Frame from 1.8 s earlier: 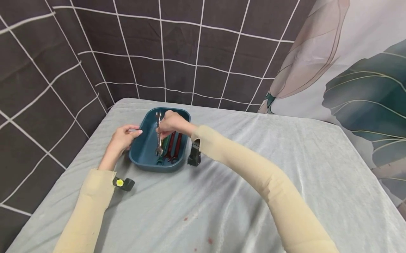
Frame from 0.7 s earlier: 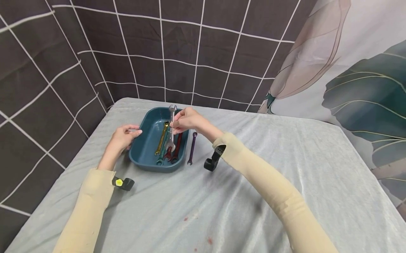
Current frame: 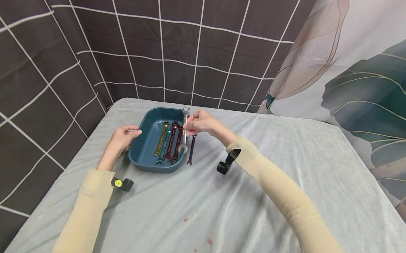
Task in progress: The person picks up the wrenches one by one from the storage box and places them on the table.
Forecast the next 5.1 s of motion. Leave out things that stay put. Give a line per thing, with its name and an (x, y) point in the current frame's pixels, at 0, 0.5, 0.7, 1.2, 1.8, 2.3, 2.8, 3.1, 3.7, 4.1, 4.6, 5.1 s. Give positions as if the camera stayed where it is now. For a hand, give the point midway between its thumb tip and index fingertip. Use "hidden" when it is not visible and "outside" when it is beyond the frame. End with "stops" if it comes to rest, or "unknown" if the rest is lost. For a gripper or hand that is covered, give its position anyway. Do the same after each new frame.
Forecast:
silver open-end wrench: (185, 131) (192, 134) (195, 137) (199, 142) (199, 146) (199, 148) stops
right hand: (187, 126) (195, 130) (198, 133) (202, 139) (203, 144) (203, 146) (203, 147) (204, 147) (204, 146) (204, 145) (205, 136) (199, 127)

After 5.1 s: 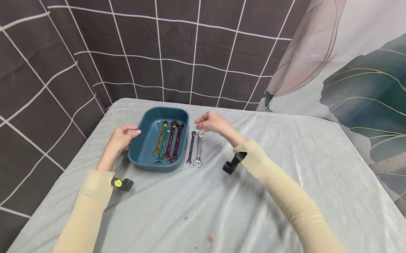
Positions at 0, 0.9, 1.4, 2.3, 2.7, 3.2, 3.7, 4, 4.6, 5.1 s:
right hand: (198, 126) (178, 120) (169, 120) (160, 125) (165, 130) (164, 132) (163, 128) (162, 132) (161, 131) (158, 133)

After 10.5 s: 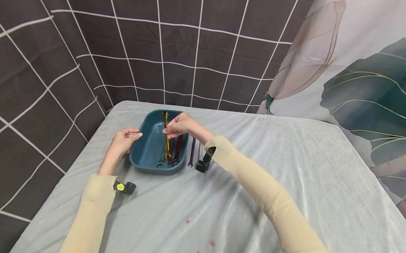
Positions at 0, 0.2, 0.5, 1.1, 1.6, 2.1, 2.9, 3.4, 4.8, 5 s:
gold combination wrench: (166, 135) (167, 135) (170, 134) (180, 135) (186, 136) (192, 137) (203, 144) (206, 146) (208, 151) (208, 152)
right hand: (166, 132) (167, 133) (171, 133) (181, 132) (187, 132) (193, 134) (204, 141) (208, 144) (210, 150) (211, 149)

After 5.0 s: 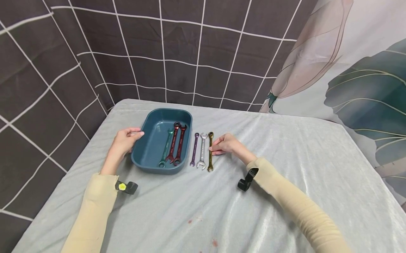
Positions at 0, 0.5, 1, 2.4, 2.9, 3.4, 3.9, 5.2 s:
right hand: (213, 149) (213, 149) (214, 147) (207, 138) (201, 132) (193, 129) (185, 127) (171, 129)

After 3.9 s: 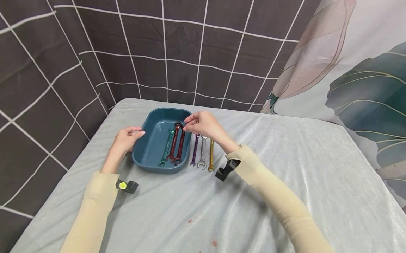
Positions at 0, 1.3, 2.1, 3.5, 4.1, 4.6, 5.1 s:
right hand: (186, 127) (172, 128) (168, 131) (173, 137) (166, 140) stops

